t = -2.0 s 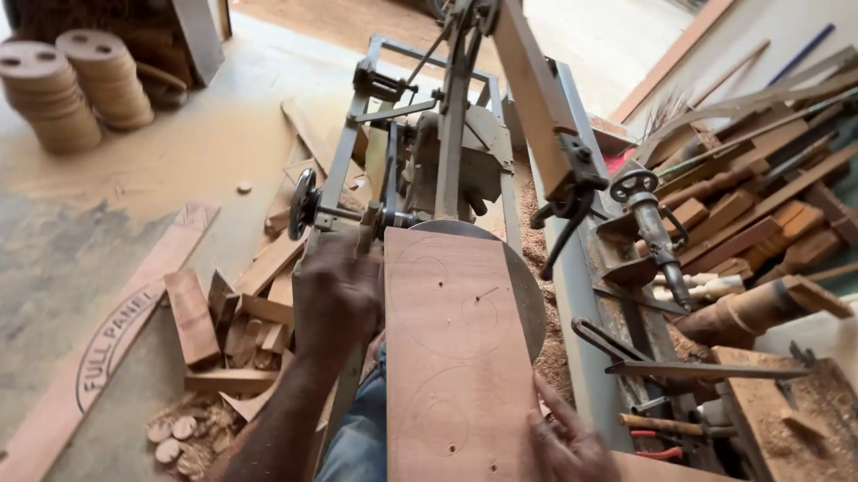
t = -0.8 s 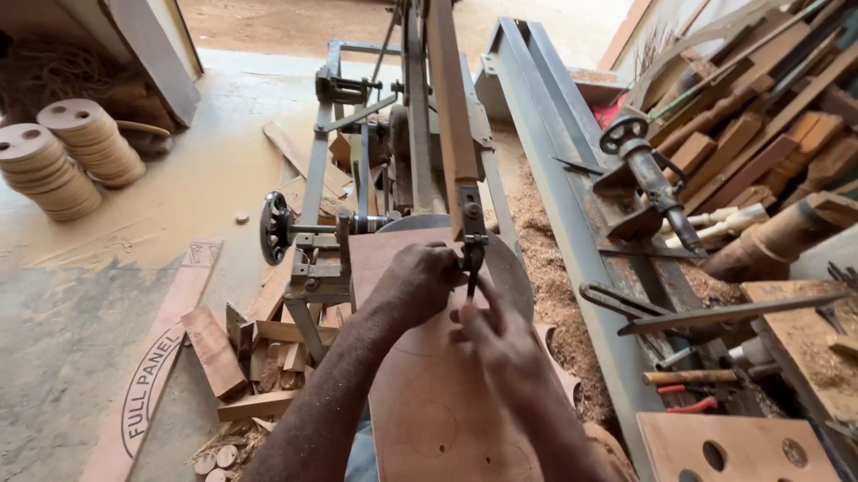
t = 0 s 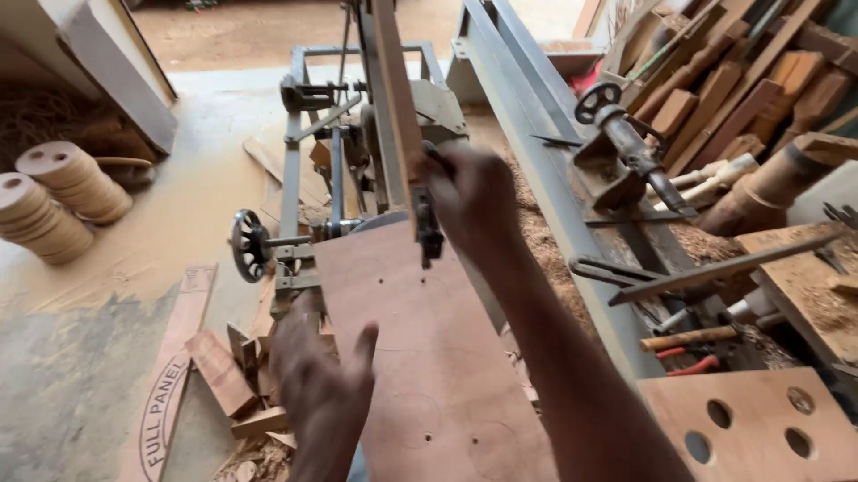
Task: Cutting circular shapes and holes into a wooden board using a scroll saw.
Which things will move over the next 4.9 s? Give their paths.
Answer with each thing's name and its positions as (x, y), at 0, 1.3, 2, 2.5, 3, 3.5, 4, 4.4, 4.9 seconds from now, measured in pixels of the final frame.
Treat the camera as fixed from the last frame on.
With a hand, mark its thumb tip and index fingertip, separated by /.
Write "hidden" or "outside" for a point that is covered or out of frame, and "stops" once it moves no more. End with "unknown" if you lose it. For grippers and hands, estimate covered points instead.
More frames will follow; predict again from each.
wooden board marked with circles: (426, 361) (351, 270) (332, 266) (325, 278) (314, 305) (311, 330) (317, 347) (329, 344) (349, 344)
left hand: (390, 336)/(343, 298) (362, 231)/(348, 205) (358, 237)/(344, 211) (344, 243)/(308, 226) (334, 255)/(291, 239) (294, 275)/(296, 281) (287, 299)/(300, 309) (292, 309)/(304, 325) (305, 335)/(316, 350)
right hand: (417, 168)/(430, 187) (445, 264)/(461, 236) (448, 253)/(464, 227) (442, 245)/(464, 219) (443, 225)/(453, 235) (434, 232)/(444, 243) (494, 201)/(465, 215) (441, 192)/(427, 184) (387, 191)/(397, 202)

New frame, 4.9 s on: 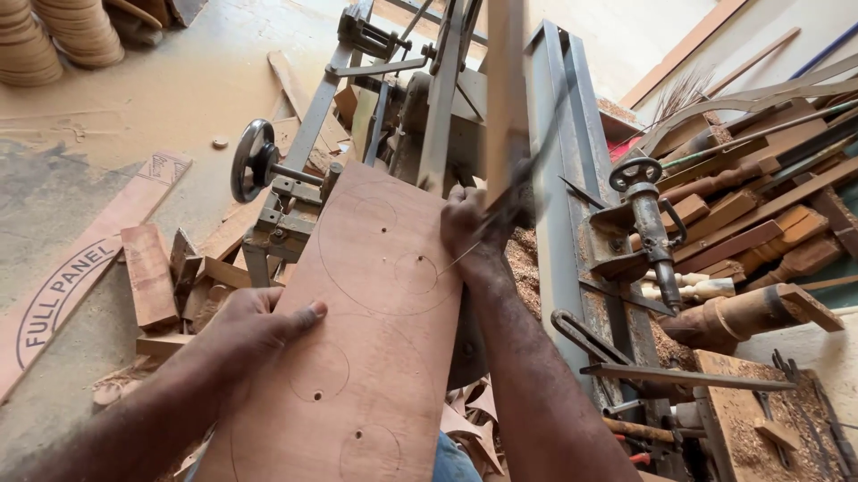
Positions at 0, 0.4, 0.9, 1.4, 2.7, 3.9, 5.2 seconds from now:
wooden board marked with circles: (355, 328) (363, 326) (382, 334) (395, 339) (420, 362) (444, 344) (438, 319)
left hand: (325, 305)/(324, 322) (322, 312)/(321, 332) (334, 332)/(325, 353) (350, 339)/(325, 346) (426, 234)/(414, 196) (388, 241)/(368, 254) (366, 257)/(329, 266)
right hand: (459, 193)/(460, 207) (451, 183)/(451, 202) (440, 170)/(435, 198) (431, 171)/(428, 196) (519, 337)/(534, 337) (520, 275)/(518, 276) (493, 275)/(497, 264)

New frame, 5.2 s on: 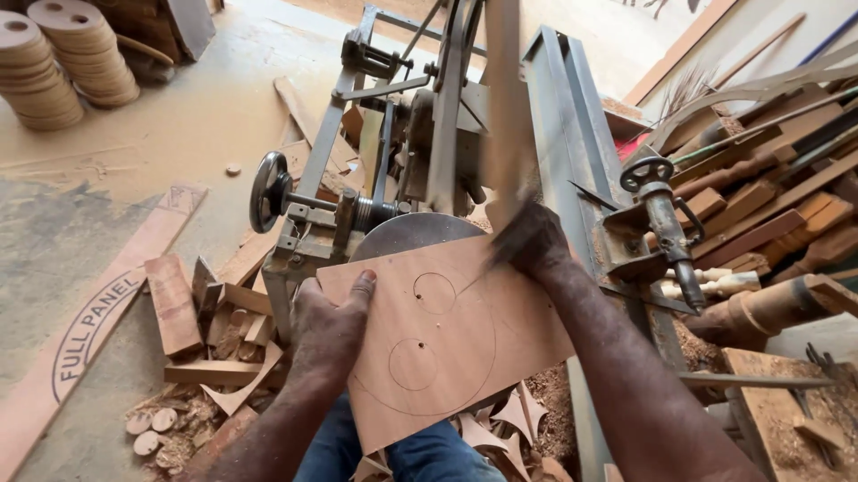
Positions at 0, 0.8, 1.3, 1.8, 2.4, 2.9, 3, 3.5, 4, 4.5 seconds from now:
wooden board marked with circles: (449, 328) (449, 318) (443, 309) (440, 299) (434, 278) (438, 269) (439, 266) (401, 271) (399, 268) (389, 263)
left hand: (372, 275)/(338, 287) (363, 288)/(333, 297) (396, 280)/(401, 247) (393, 295)/(388, 258) (388, 304)/(369, 266) (393, 314)/(360, 279) (393, 311)/(358, 278) (400, 326)/(356, 298) (408, 271)/(412, 242) (401, 270)/(402, 236)
right hand: (500, 279)/(502, 267) (486, 300)/(504, 276) (481, 293)/(497, 269) (479, 278)/(487, 253) (467, 262)/(464, 235) (456, 244)/(451, 220) (455, 240)/(447, 217) (476, 281)/(483, 257) (484, 304)/(510, 282) (485, 290)/(518, 281)

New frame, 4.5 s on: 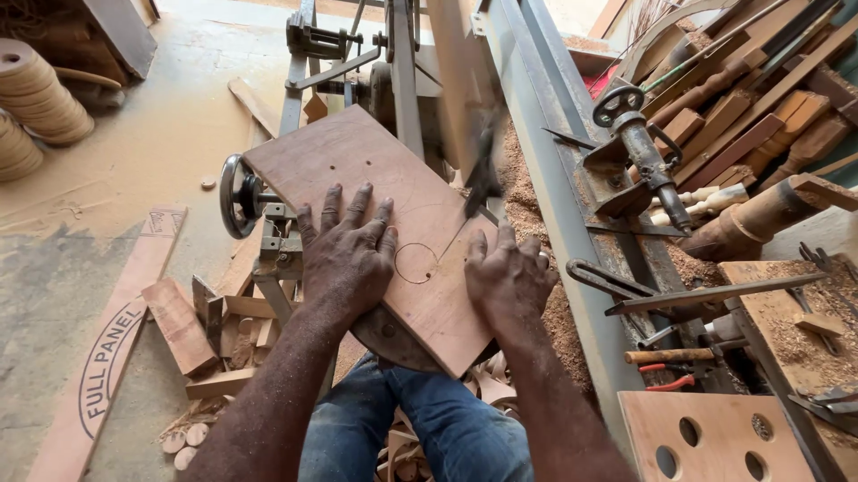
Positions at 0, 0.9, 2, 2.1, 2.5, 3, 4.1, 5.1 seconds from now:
wooden board marked with circles: (382, 230) (356, 228) (333, 238) (321, 240) (322, 237) (316, 242) (310, 280) (305, 295)
left hand: (395, 234)/(390, 201) (372, 229)/(354, 204) (381, 251)/(376, 214) (379, 252)/(375, 210) (380, 251)/(382, 216) (377, 258)/(368, 221) (370, 279)/(354, 232) (372, 289)/(355, 233)
right hand: (481, 239)/(513, 225) (458, 214)/(481, 206) (468, 236)/(490, 224) (463, 241)/(485, 227) (470, 242)/(492, 220) (462, 234)/(478, 223) (438, 214)/(443, 187) (432, 204)/(427, 175)

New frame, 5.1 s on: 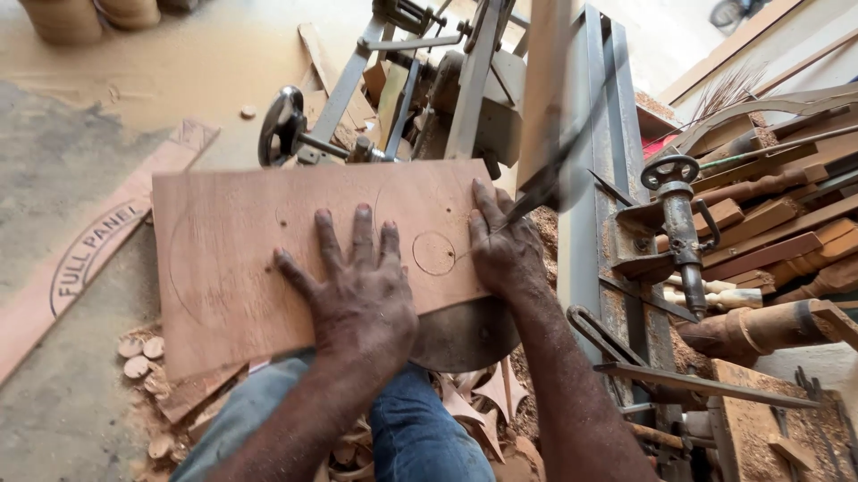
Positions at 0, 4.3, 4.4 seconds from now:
wooden board marked with circles: (324, 261) (529, 338) (531, 339)
left hand: (392, 279)/(395, 218) (481, 254)/(489, 250) (478, 256)/(486, 252)

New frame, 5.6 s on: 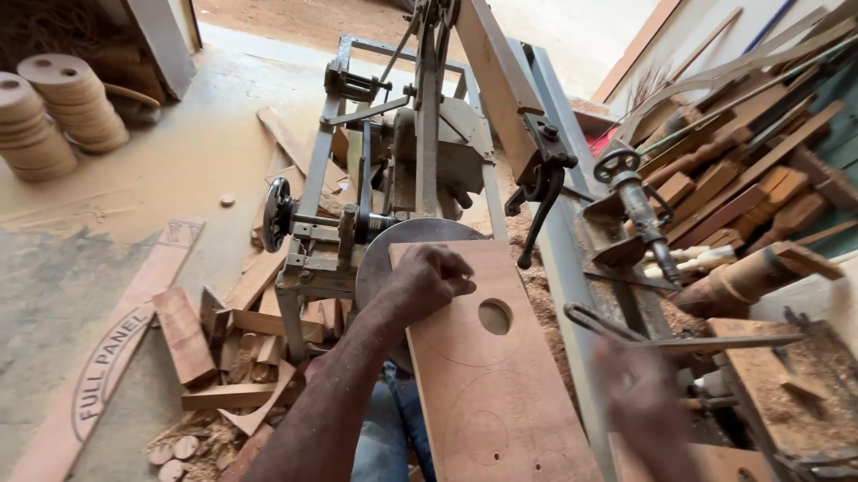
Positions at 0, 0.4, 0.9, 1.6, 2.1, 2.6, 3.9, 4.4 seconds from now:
wooden board marked with circles: (489, 368) (488, 386) (473, 382) (488, 364) (477, 369) (475, 368) (511, 328) (504, 300)
wooden upper arm of scroll saw: (503, 87) (478, 101) (477, 133) stops
black blade clamp lever: (539, 221) (539, 221) (539, 221) (506, 196) stops
left hand: (470, 292)/(467, 274) (470, 303)/(459, 243) (479, 291)/(478, 294) (448, 256)/(427, 257) (452, 243)/(436, 228) (454, 247)/(434, 226) (426, 247)/(426, 227) (410, 246)/(407, 224)
right hand: (591, 342)/(593, 339) (454, 168)/(466, 151) (466, 237)/(506, 200) (504, 160)/(502, 174) (518, 307)/(538, 306) (515, 305)/(524, 313) (493, 311)/(519, 288) (486, 292)/(503, 265)

